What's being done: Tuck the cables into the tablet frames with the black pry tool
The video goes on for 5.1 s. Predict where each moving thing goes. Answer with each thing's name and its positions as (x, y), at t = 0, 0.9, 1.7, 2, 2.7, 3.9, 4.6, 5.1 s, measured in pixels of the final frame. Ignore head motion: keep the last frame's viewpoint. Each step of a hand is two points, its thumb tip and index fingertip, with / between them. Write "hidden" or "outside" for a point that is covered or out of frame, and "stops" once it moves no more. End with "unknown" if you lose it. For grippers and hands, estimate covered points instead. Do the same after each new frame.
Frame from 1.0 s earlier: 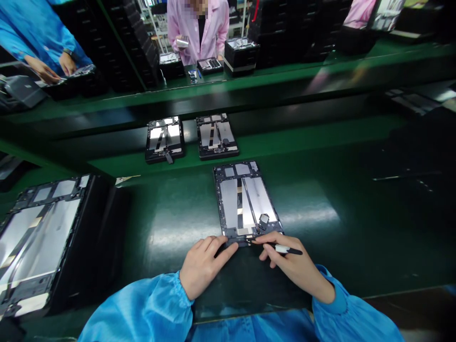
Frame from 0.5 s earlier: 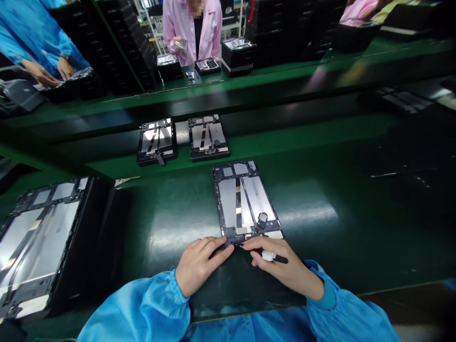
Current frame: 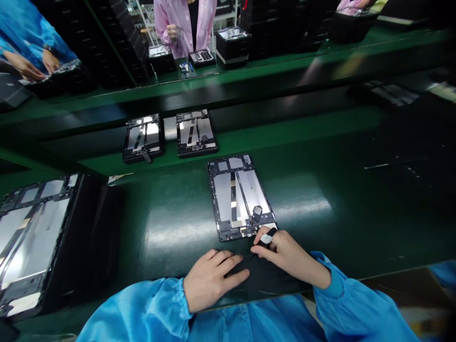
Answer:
black pry tool with white band: (264, 240) (241, 209) (242, 210) (256, 209) (258, 214) (269, 212) (270, 209) (263, 206)
small stack of open tablet frames: (196, 132) (196, 132) (196, 132) (196, 132) (196, 132) (196, 132) (126, 138) (144, 137)
left hand: (238, 278)/(250, 271) (217, 248)/(225, 241) (216, 248)/(226, 240) (216, 248)/(228, 239) (217, 246)/(228, 239) (228, 247)/(230, 240) (150, 133)/(141, 129) (128, 136)/(124, 139)
right hand: (251, 247)/(254, 250) (226, 218)/(233, 219) (227, 218)/(233, 222) (240, 213)/(244, 218) (244, 217)/(248, 224) (257, 211)/(258, 215) (255, 208)/(249, 204) (251, 202)/(243, 200)

